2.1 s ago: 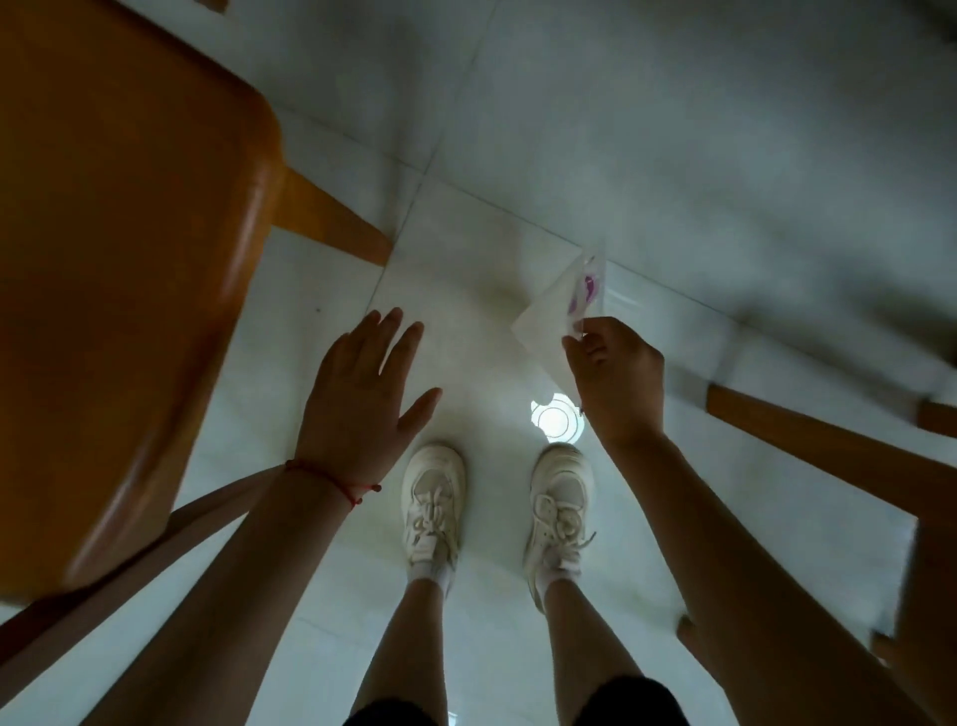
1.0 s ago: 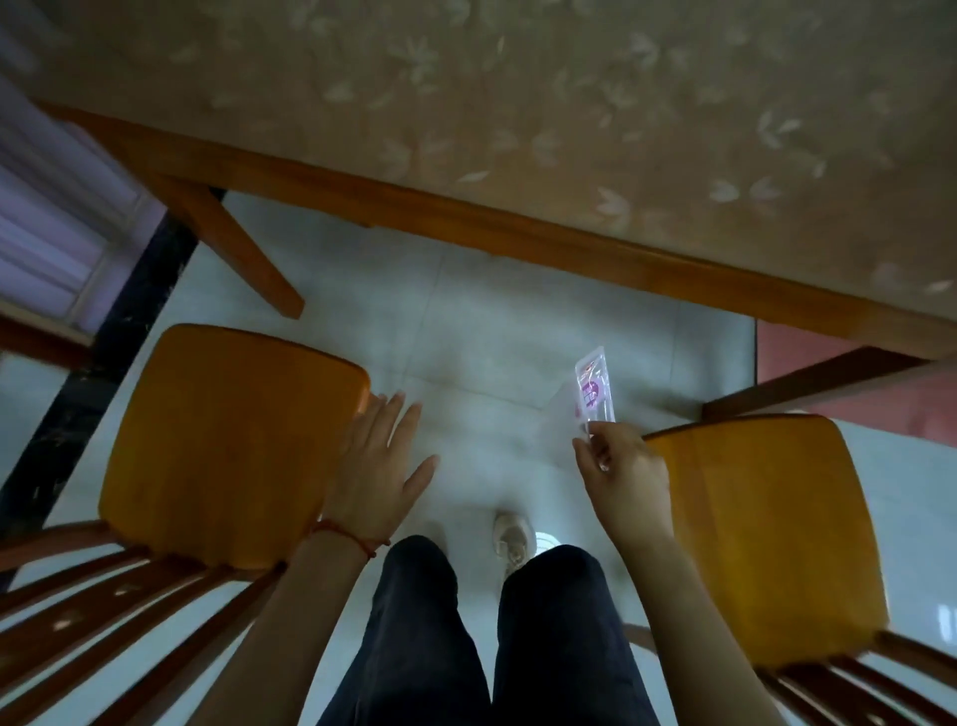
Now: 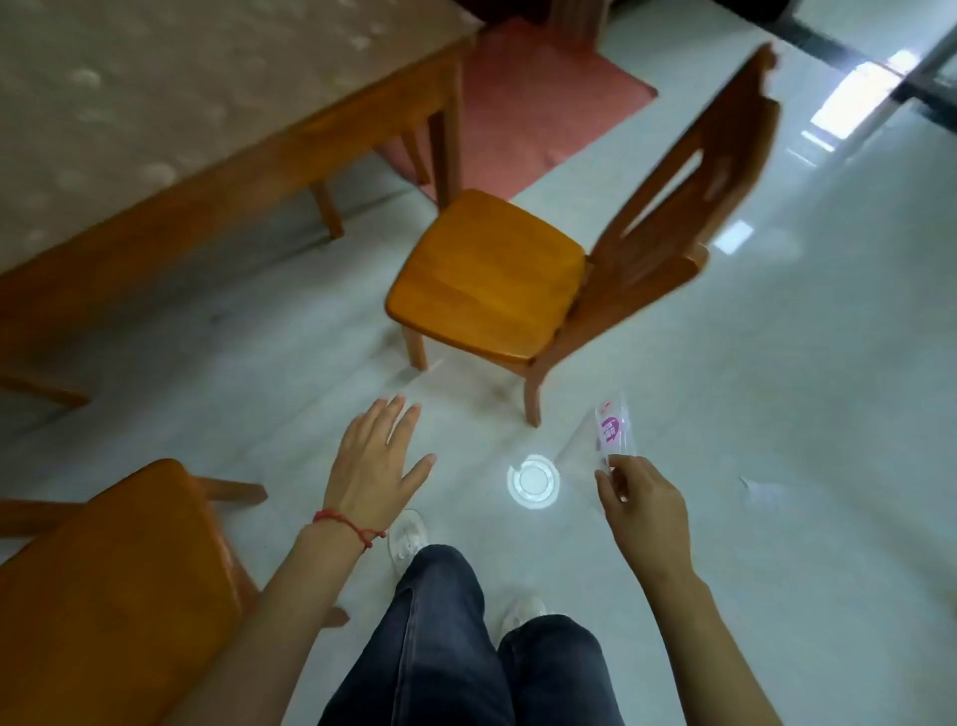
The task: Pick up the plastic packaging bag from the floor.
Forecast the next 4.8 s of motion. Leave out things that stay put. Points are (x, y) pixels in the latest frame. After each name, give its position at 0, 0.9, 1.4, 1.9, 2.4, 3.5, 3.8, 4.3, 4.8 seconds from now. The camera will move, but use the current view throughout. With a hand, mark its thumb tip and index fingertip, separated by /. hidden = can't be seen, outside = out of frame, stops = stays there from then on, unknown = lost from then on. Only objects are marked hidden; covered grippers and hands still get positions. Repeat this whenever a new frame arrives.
clear plastic packaging bag with pink logo: (609, 431) (878, 501) (790, 485) (709, 494) (686, 482) (775, 455) (855, 450) outside outside
small crumpled white tissue: hidden (605, 454) (605, 454) (605, 454) (612, 454) (686, 415) (752, 403) (832, 403) (917, 497)
left hand: (433, 451)/(408, 422) (723, 425)/(713, 394) (706, 435)/(690, 416) (627, 449)/(627, 432) (615, 459)/(616, 442) (700, 414)/(691, 412) (770, 400)/(755, 396) (849, 407)/(843, 396) (925, 488)/(923, 481)
right hand: (603, 476)/(606, 476) (870, 524)/(872, 527) (776, 503)/(783, 502) (699, 507)/(703, 505) (678, 493)/(681, 492) (761, 474)/(768, 471) (835, 470)/(843, 467) outside outside

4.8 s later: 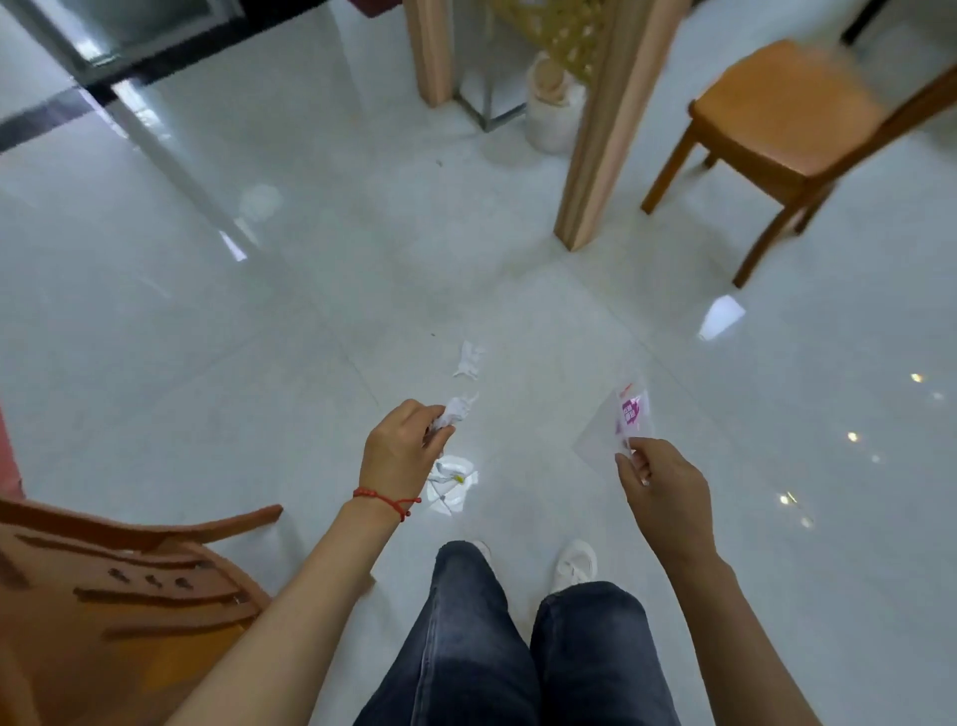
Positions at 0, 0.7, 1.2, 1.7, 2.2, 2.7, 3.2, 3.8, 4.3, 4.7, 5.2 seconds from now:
clear plastic packaging bag with pink logo: (622, 419) outside outside outside hidden outside outside outside outside outside outside
small crumpled white tissue: (453, 412) outside outside outside outside outside outside outside hidden hidden hidden
left hand: (442, 427)/(435, 422) outside outside outside outside outside outside outside outside outside outside
right hand: (622, 463)/(628, 454) outside outside outside outside outside outside outside outside outside outside

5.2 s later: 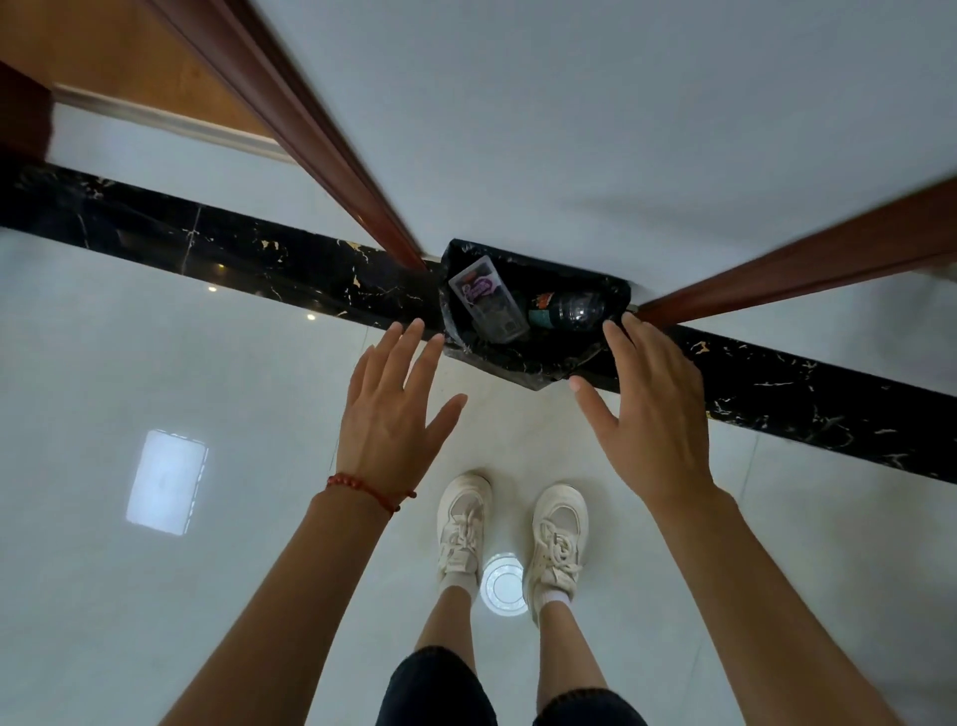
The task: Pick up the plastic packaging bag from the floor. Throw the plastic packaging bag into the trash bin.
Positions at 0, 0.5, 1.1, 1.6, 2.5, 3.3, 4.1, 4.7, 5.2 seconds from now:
left hand: (461, 390)/(432, 348) (536, 718)/(410, 480) unknown
right hand: (577, 371)/(609, 330) outside unknown

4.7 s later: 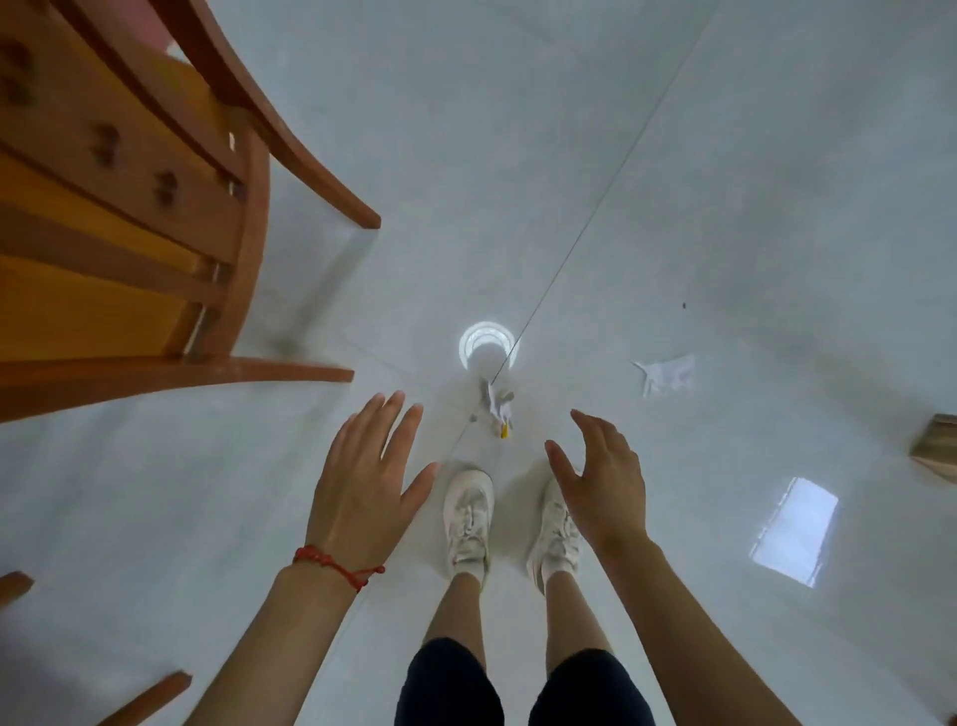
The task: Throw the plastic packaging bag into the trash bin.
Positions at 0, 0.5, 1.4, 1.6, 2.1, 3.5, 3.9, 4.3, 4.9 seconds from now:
torn white wrapper with yellow tip: (498, 407) (498, 407) (540, 391) (608, 385) (819, 407) (749, 428) (754, 426) (824, 433) outside
larger crumpled white tissue: (665, 374) (665, 374) (665, 374) (665, 374) (665, 374) (672, 383) (689, 372) (802, 355) outside
left hand: (440, 443)/(412, 410) (442, 424)/(426, 402) (477, 415)/(460, 394) (528, 395)/(505, 374) (730, 363)/(693, 338) (671, 383)/(685, 363) (690, 361)/(689, 361) (800, 345)/(784, 343) outside
right hand: (550, 443)/(574, 413) (501, 420)/(519, 406) (548, 407)/(550, 401) (611, 407)/(619, 399) (813, 429)/(827, 427) (741, 441)/(750, 443) (746, 439)/(756, 441) (812, 449)/(827, 451) outside

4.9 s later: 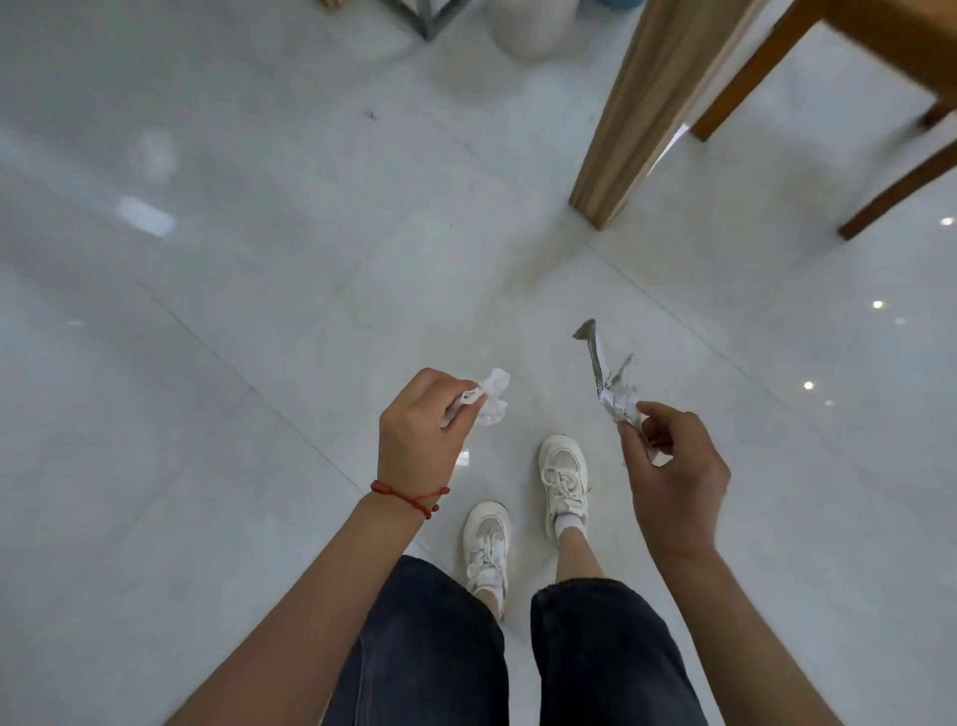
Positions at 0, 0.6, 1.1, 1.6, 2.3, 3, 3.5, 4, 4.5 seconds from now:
torn white wrapper with yellow tip: (613, 389) outside outside outside outside hidden hidden outside outside
larger crumpled white tissue: (489, 397) (731, 516) outside outside outside hidden hidden outside outside
left hand: (473, 388)/(470, 391) (736, 511)/(697, 506) outside outside outside unknown
right hand: (626, 427)/(638, 409) outside outside outside outside unknown

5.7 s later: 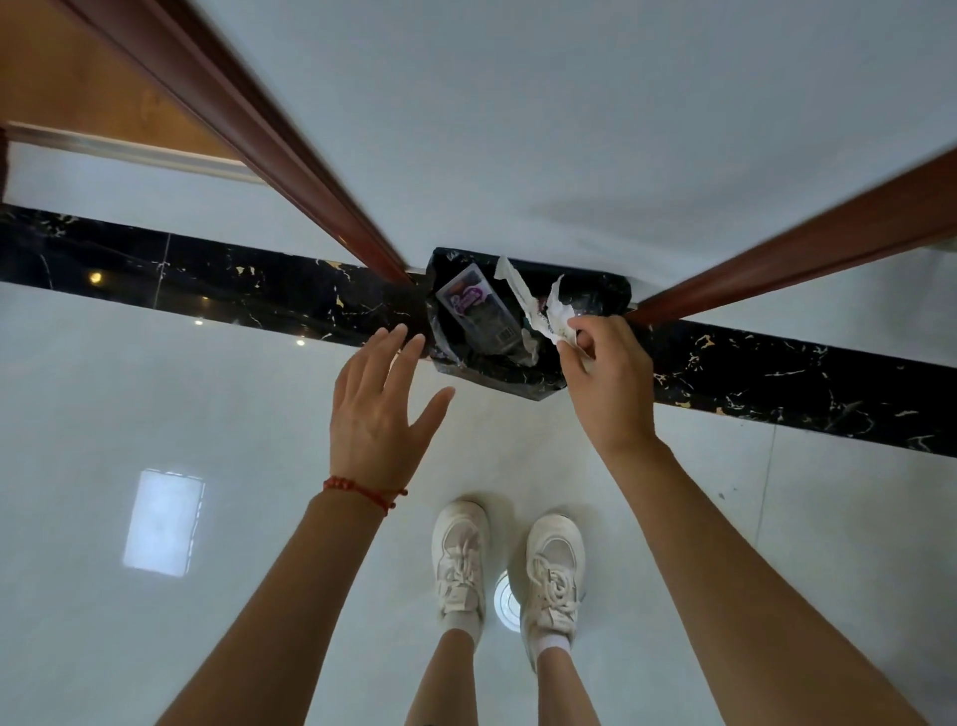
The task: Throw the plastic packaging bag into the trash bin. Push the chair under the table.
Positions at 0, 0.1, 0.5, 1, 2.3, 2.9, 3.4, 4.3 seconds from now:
torn white wrapper with yellow tip: (549, 311) (532, 304) (519, 345) (519, 345) hidden hidden hidden hidden
left hand: (449, 384)/(416, 346) (441, 388)/(409, 350) (439, 396)/(410, 363) (452, 491)/(390, 414) unknown
right hand: (564, 347)/(571, 331) (547, 335)/(554, 322) (527, 332)/(565, 298) (676, 482)/(725, 402) unknown

